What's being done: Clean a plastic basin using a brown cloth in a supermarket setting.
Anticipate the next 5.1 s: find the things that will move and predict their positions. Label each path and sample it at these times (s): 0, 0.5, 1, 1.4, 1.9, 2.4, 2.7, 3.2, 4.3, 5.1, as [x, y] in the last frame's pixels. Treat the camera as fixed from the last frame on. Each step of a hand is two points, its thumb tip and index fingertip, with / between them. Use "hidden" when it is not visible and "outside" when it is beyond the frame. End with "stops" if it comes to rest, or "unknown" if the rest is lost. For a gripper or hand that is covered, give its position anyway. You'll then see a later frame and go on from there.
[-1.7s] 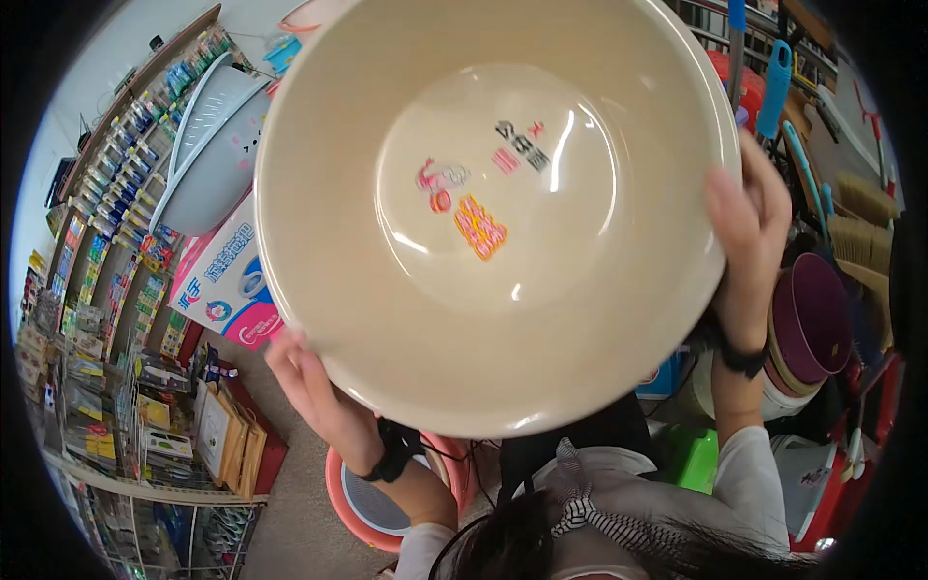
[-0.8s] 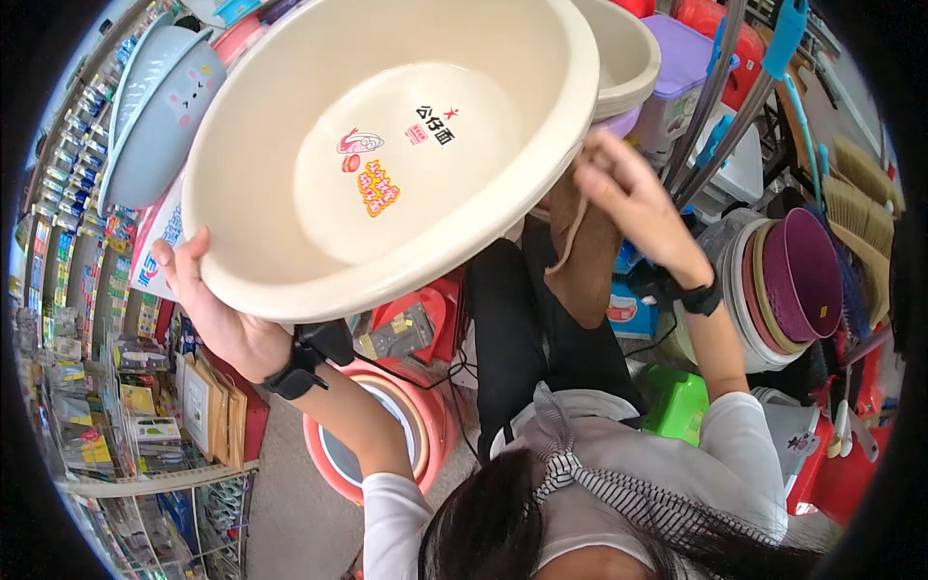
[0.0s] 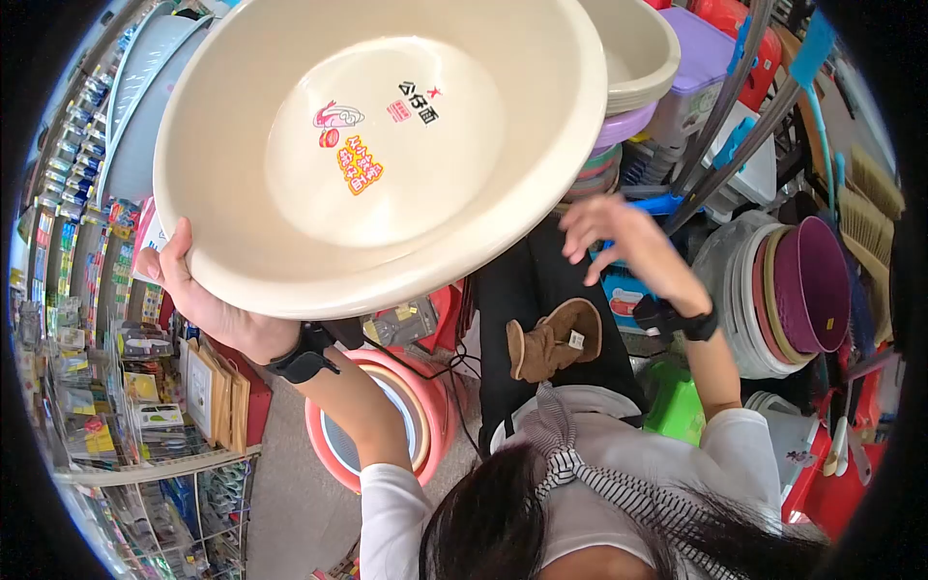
beige plastic basin with printed logo: [377, 145] outside outside outside outside outside outside stops
beige plastic basin with printed logo: [634, 51] [634, 51] [634, 51] [634, 51] [634, 51] [634, 51] [634, 51] [569, 23] [566, 32] [563, 38]
left hand: [177, 223]/[170, 249] [198, 36]/[176, 30] outside [346, 7]/[327, 4] [382, 0]/outside outside outside [449, 42]/[442, 39] [454, 56]/[441, 40] [375, 53]/[374, 41]
right hand: [609, 192]/[564, 223] outside outside outside outside outside outside [645, 53]/[676, 36] [652, 50]/[664, 39] [656, 71]/[694, 40]

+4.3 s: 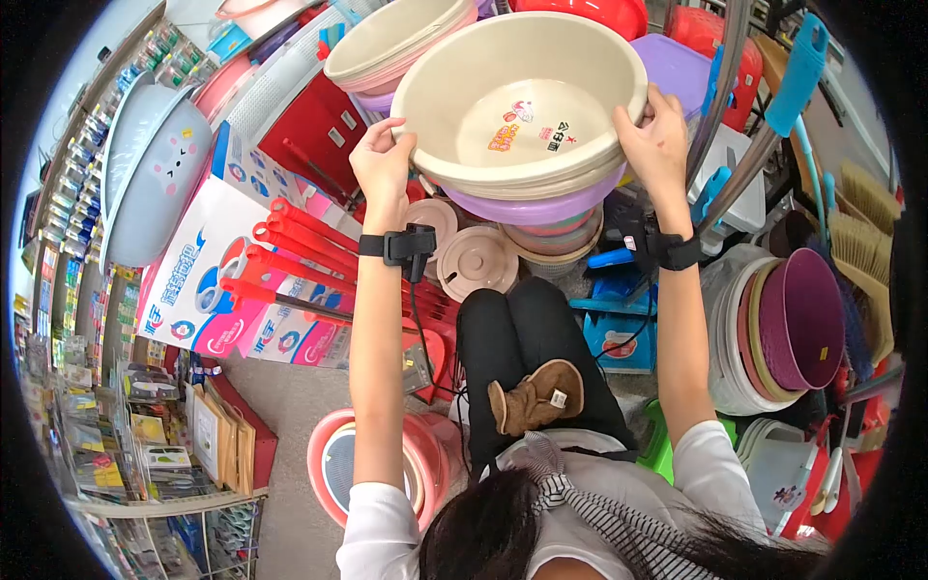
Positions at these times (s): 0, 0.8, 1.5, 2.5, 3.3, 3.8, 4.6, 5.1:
beige plastic basin with printed logo: [519, 101] [520, 106] [520, 106] [520, 106] [522, 107] [527, 77] [436, 322] [448, 401]
left hand: [416, 132]/[403, 115] [320, 167]/[316, 157] [411, 215]/[423, 208] [413, 131]/[400, 122] [415, 137]/[423, 138] [416, 136]/[421, 126] [346, 452]/[310, 418] [394, 474]/[362, 448]
right hand: [615, 106]/[629, 89] [613, 139]/[656, 94] [422, 353]/[430, 291] [617, 99]/[641, 83] [616, 109]/[628, 92] [625, 90]/[646, 49] [594, 369]/[637, 278] [553, 410]/[539, 387]

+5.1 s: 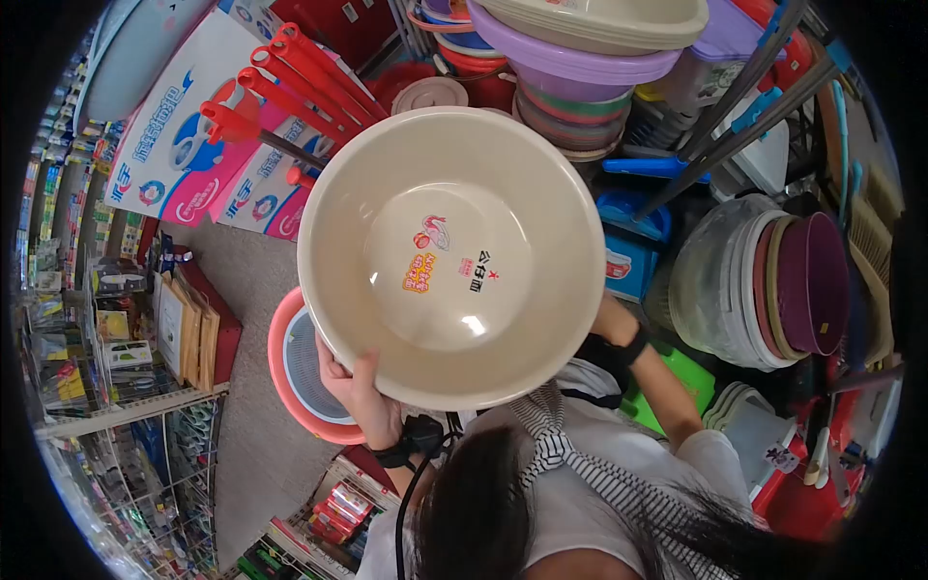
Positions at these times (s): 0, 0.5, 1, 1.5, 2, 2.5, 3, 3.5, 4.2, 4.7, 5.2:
beige plastic basin with printed logo: [451, 257] [481, 228] [489, 222] [504, 230] [513, 224] [516, 224] [525, 221] [529, 224] [535, 229] [537, 230] [540, 235]
brown cloth: hidden hidden [622, 145] [498, 207] [469, 239] [493, 189] [472, 229] [548, 183] [574, 288] [472, 254] [557, 175]
left hand: [372, 344]/[336, 309] [393, 312]/[368, 282] [413, 291]/[381, 263] [426, 273]/[408, 256] [427, 270]/[406, 247] [429, 276]/[409, 250] [435, 265]/[413, 236] [436, 269]/[418, 242] [438, 267]/[425, 247] [439, 268]/[426, 249] [443, 277]/[427, 258]
right hand: [559, 300]/[548, 269] [593, 315]/[590, 287] [655, 205]/[691, 125] [499, 208]/[474, 184] [474, 251]/[466, 230] [487, 208]/[489, 187] [472, 236]/[464, 210] [549, 188]/[541, 163] [572, 289]/[568, 280] [470, 257]/[464, 225] [544, 195]/[548, 138]

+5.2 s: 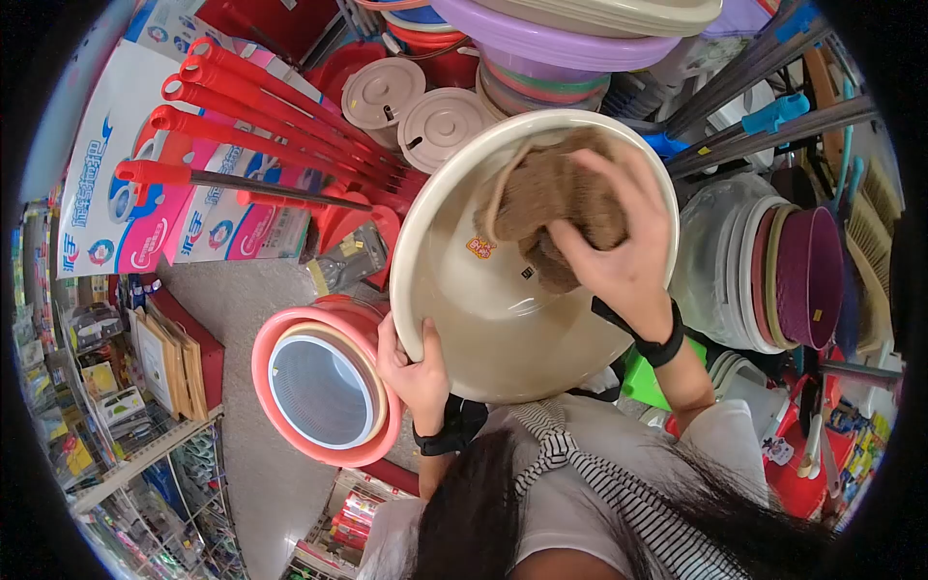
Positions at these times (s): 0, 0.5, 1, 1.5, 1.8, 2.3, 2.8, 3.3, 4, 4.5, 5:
beige plastic basin with printed logo: [531, 257] [544, 259] [543, 257] [542, 257] [530, 257] [536, 258] [540, 260] stops
brown cloth: [555, 203] [505, 220] [480, 233] [460, 236] [570, 161] [566, 128] [518, 154] [457, 199] [518, 186] [492, 195] [541, 181]
left hand: [425, 315]/[404, 295] [440, 320]/[420, 301] [442, 316]/[426, 304] [439, 317]/[419, 298] [431, 316]/[413, 298] [434, 314]/[417, 297] [439, 315]/[420, 297] [440, 315]/[420, 299] [448, 317]/[431, 302] [449, 317]/[432, 303] [444, 316]/[426, 296]
right hand: [539, 223]/[544, 157] [519, 219]/[527, 149] [496, 224]/[485, 172] [464, 244]/[451, 192] [562, 138]/[584, 77] [557, 174]/[565, 100] [510, 162]/[506, 110] [462, 245]/[426, 210] [524, 153]/[514, 118] [470, 220]/[454, 179] [543, 147]/[537, 105]

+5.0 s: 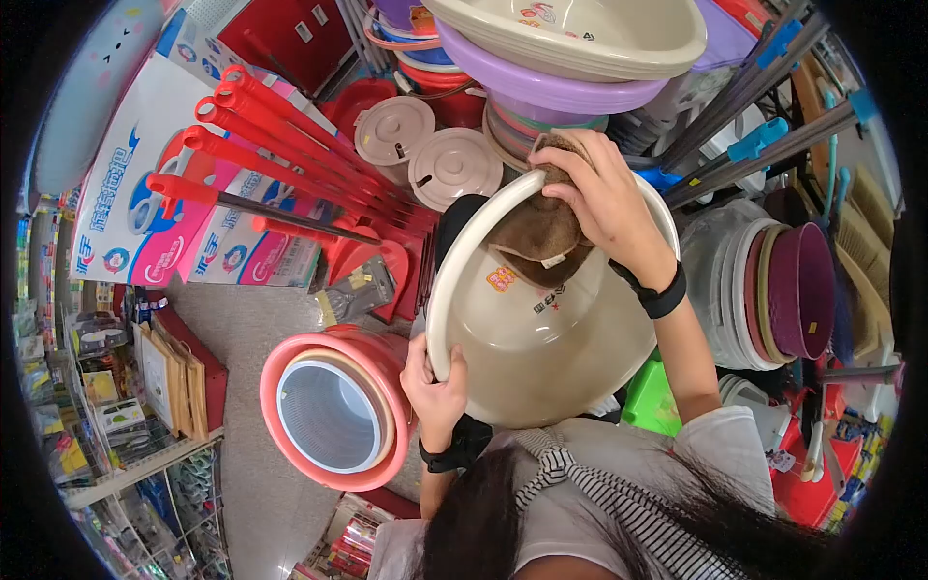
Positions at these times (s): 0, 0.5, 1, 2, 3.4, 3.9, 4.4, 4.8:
beige plastic basin with printed logo: [548, 294] [541, 298] [538, 306] [554, 302] [536, 308] [518, 305] [519, 296] [520, 297]
brown cloth: [545, 217] [531, 232] [521, 241] [463, 253] [550, 231] [520, 234] [466, 243] [467, 240]
left hand: [454, 342]/[438, 323] [440, 351]/[409, 328] [402, 367]/[381, 329] [444, 318]/[427, 292] [424, 319]/[400, 295] [416, 340]/[389, 331] [429, 335]/[401, 332] [423, 337]/[396, 333]
right hand: [547, 187]/[542, 150] [521, 212]/[518, 179] [507, 226]/[502, 194] [472, 310]/[438, 290] [557, 221]/[547, 181] [508, 298]/[485, 261] [492, 308]/[448, 291] [477, 312]/[434, 293]

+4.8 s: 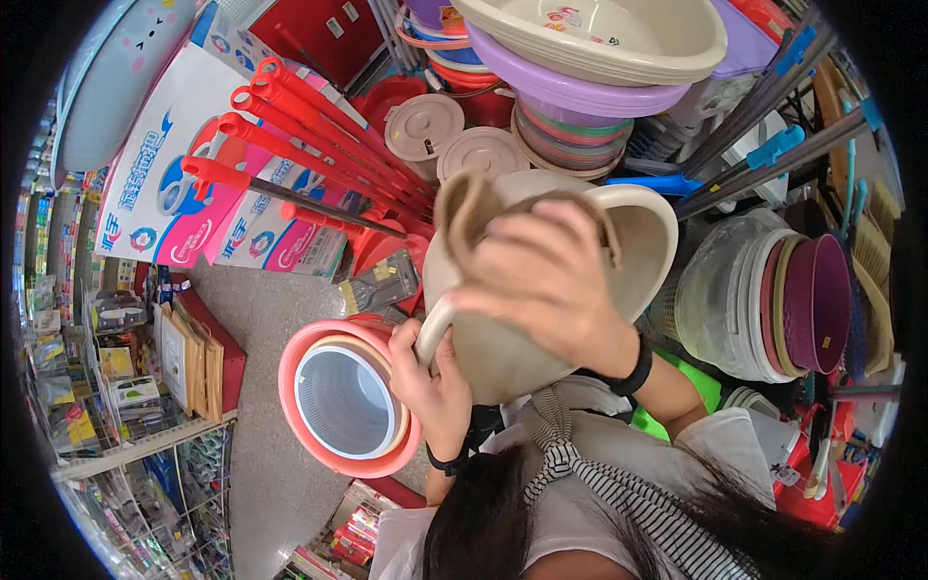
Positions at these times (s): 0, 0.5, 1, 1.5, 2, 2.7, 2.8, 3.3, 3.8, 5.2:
beige plastic basin with printed logo: [539, 290] [524, 286] [525, 283] [536, 287] [542, 290] [540, 288] [543, 286] [526, 290] [550, 257] [523, 256]
brown cloth: [490, 229] [530, 188] [555, 213] [490, 227] [517, 210] [506, 218] [474, 260] [564, 203] [558, 227] [616, 180]
left hand: [444, 323]/[418, 318] [427, 320]/[405, 314] [427, 319]/[404, 312] [432, 320]/[407, 316] [430, 321]/[406, 312] [431, 321]/[408, 316] [432, 321]/[408, 314] [420, 315]/[395, 308] [459, 322]/[438, 297] [410, 316]/[391, 312]
right hand: [497, 299]/[457, 277] [546, 237]/[513, 198] [588, 220]/[564, 177] [516, 282]/[468, 259] [525, 272]/[487, 243] [513, 281]/[476, 251] [467, 330]/[425, 307] [582, 225]/[543, 192] [581, 309]/[539, 279] [627, 201]/[610, 161]

